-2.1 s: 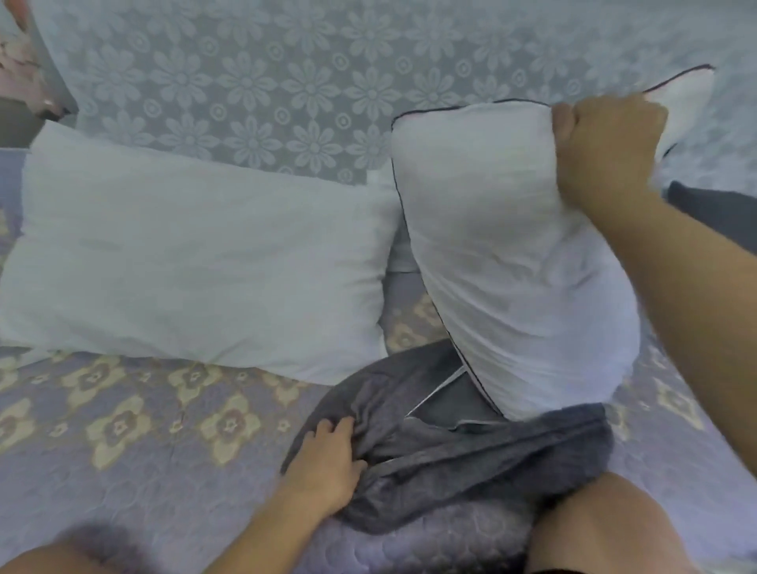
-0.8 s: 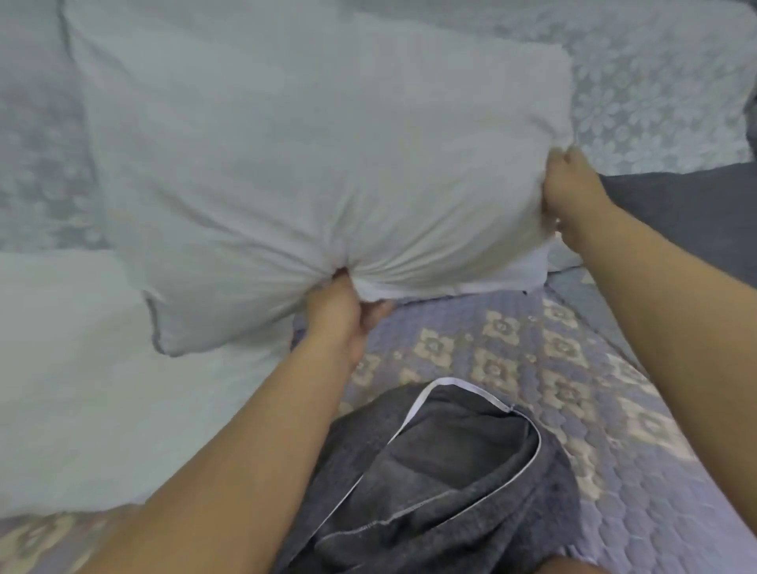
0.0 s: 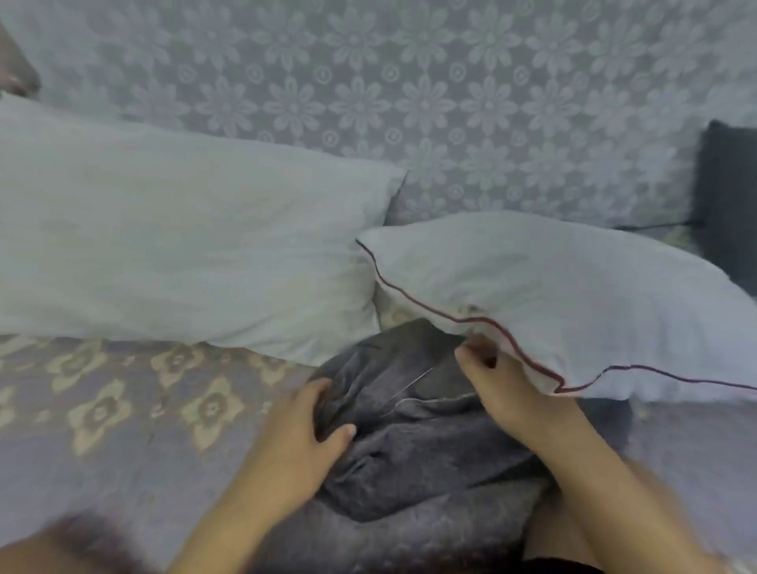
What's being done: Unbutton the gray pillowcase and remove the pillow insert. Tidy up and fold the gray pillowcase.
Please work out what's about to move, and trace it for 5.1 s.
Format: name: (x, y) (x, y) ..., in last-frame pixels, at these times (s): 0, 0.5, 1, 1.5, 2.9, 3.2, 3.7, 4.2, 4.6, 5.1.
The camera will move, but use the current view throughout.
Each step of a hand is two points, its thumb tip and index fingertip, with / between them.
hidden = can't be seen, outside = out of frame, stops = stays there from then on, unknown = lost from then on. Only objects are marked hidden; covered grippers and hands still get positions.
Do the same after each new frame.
white pillow insert with dark red piping: (556, 302) (583, 230) (490, 210) (494, 205) stops
gray zippered pillowcase: (426, 426) (445, 405) (445, 405) (452, 412) (365, 407) (366, 401) (346, 422) (318, 417) (308, 411) (306, 411)
left hand: (358, 421)/(337, 371) (483, 182)/(461, 177) (423, 245)/(398, 199) (386, 411)/(373, 382) (187, 399)/(164, 352) (353, 390)/(364, 351) (367, 414)/(380, 401) (385, 424)/(399, 402) (364, 415)/(372, 415) (345, 389)/(349, 413)
right hand: (453, 361)/(461, 367) (617, 295)/(674, 231) (550, 266)/(579, 228) (515, 335)/(519, 317) (507, 363)/(517, 345) (505, 301)/(495, 313) (456, 452)/(439, 422) (425, 382)/(421, 377) (379, 422)/(368, 404) (370, 405)/(354, 380)

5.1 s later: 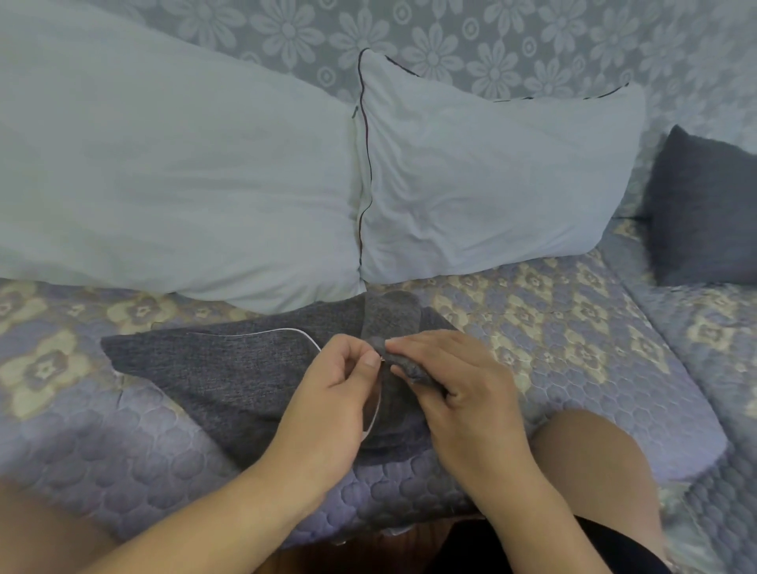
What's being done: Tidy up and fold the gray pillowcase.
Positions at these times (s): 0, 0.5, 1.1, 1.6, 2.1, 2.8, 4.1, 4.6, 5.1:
gray zippered pillowcase: (296, 373) (367, 377) (367, 384) (431, 275) (680, 170) outside outside stops
gray zippered pillowcase: (705, 211) (705, 211) (705, 211) (705, 211) (705, 211) (705, 211) (705, 211) (729, 220) outside
left hand: (373, 350)/(381, 374) (323, 308)/(328, 323) (309, 311)/(311, 319) (256, 144)/(264, 160) outside outside (609, 311)/(577, 302) (567, 310)/(576, 297) (605, 275)/(581, 290)
right hand: (403, 366)/(390, 340) (563, 295)/(558, 283) (426, 321)/(425, 319) (619, 143)/(623, 172) outside outside (726, 313)/(722, 308) (653, 258)/(685, 253) (727, 255)/(738, 261)

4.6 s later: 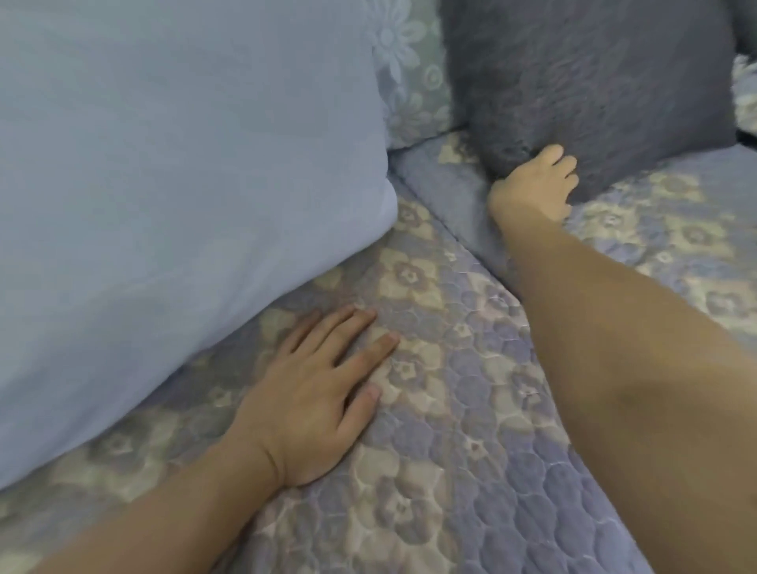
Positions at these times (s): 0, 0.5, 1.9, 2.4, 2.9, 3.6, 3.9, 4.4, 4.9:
left hand: (373, 380)/(389, 334) (290, 433)/(323, 403) unknown
right hand: (504, 185)/(544, 159) (622, 208)/(657, 214) unknown

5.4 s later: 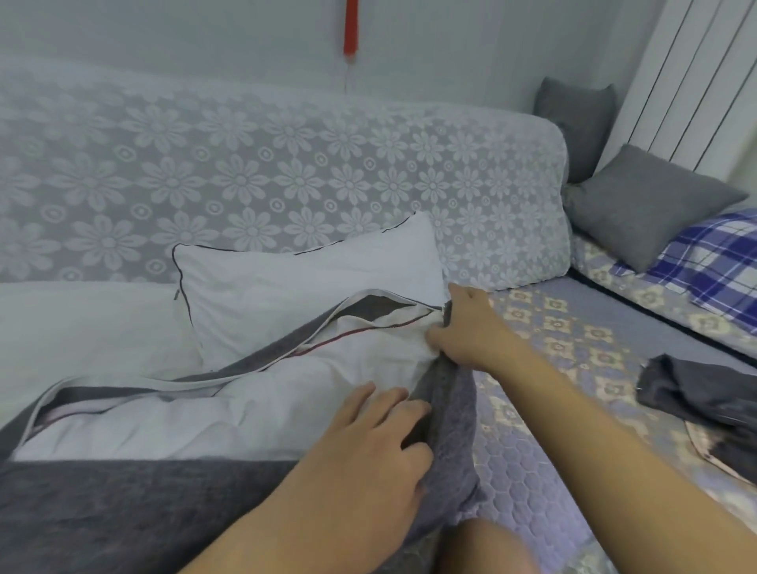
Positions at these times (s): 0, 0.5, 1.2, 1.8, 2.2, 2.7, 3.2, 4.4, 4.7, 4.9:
gray zippered pillowcase: (237, 503) (258, 471) (268, 483) (346, 531) (248, 505) (231, 506) (185, 544) (231, 544) outside outside
white pillow insert with dark red piping: (248, 414) (287, 386) (272, 409) (346, 433) (285, 392) (305, 371) (307, 395) (271, 381) (283, 406) (263, 424)
left hand: (413, 498)/(403, 485) (433, 339)/(439, 311) (388, 416)/(400, 391) (385, 372)/(396, 378) (407, 375)/(400, 353) (63, 382)/(25, 438) (88, 415)/(37, 404) (83, 497)/(75, 499) (127, 505)/(146, 472) (110, 562)/(138, 538)
right hand: (433, 329)/(445, 297) (485, 316)/(471, 306) (454, 325)/(447, 337) (479, 430)/(463, 435) (465, 351)/(457, 319) (350, 338)/(371, 361) (347, 357)/(327, 340) (269, 336)/(284, 348) (233, 403)/(231, 386) (155, 503)/(150, 386)

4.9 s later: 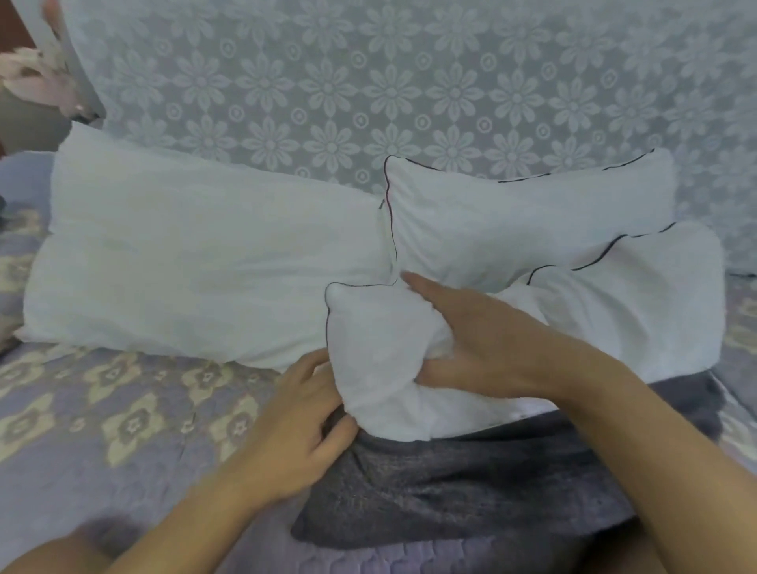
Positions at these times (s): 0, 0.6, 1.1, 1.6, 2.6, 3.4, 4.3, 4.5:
gray zippered pillowcase: (485, 479) (527, 460) (532, 536) (539, 498) outside (654, 435) (460, 431) (445, 422)
white pillow insert with dark red piping: (544, 337) (524, 309) (477, 314) (566, 301) outside outside stops
left hand: (357, 403)/(370, 394) (388, 459)/(352, 451) (403, 504)/(435, 452) (445, 205)/(380, 166) outside/(696, 8) (528, 463)/(473, 457) (401, 449)/(405, 427) (509, 444)/(520, 425)
right hand: (406, 373)/(400, 275) (553, 213)/(578, 223) (452, 270)/(465, 212) (667, 360)/(654, 373) outside (676, 365)/(674, 356) (543, 407)/(536, 392) (590, 389)/(577, 386)

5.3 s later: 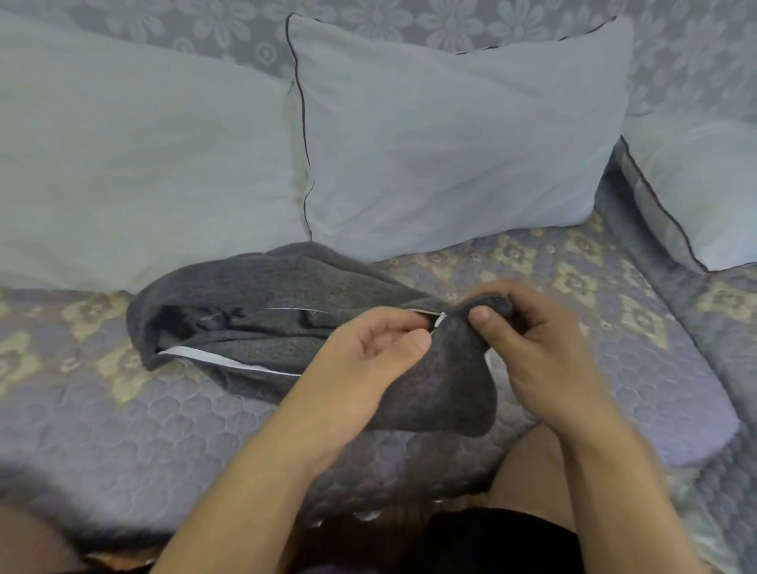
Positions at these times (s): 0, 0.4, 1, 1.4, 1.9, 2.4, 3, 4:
gray zippered pillowcase: (313, 337) (271, 339) (304, 325) (338, 353) (310, 370) (318, 370) (316, 372) (309, 359)
left hand: (432, 340)/(435, 336) (405, 327)/(404, 360) (361, 303)/(358, 328) (332, 299)/(330, 316) (321, 315)/(325, 340) (328, 342)/(331, 359) (332, 347)/(334, 342) (352, 375)/(360, 339)
right hand: (467, 308)/(457, 307) (420, 348)/(406, 330) (487, 299)/(478, 297) (511, 264)/(523, 237) (339, 339)/(337, 318) (369, 354)/(363, 328) (343, 356)/(339, 341) (357, 349)/(356, 349)

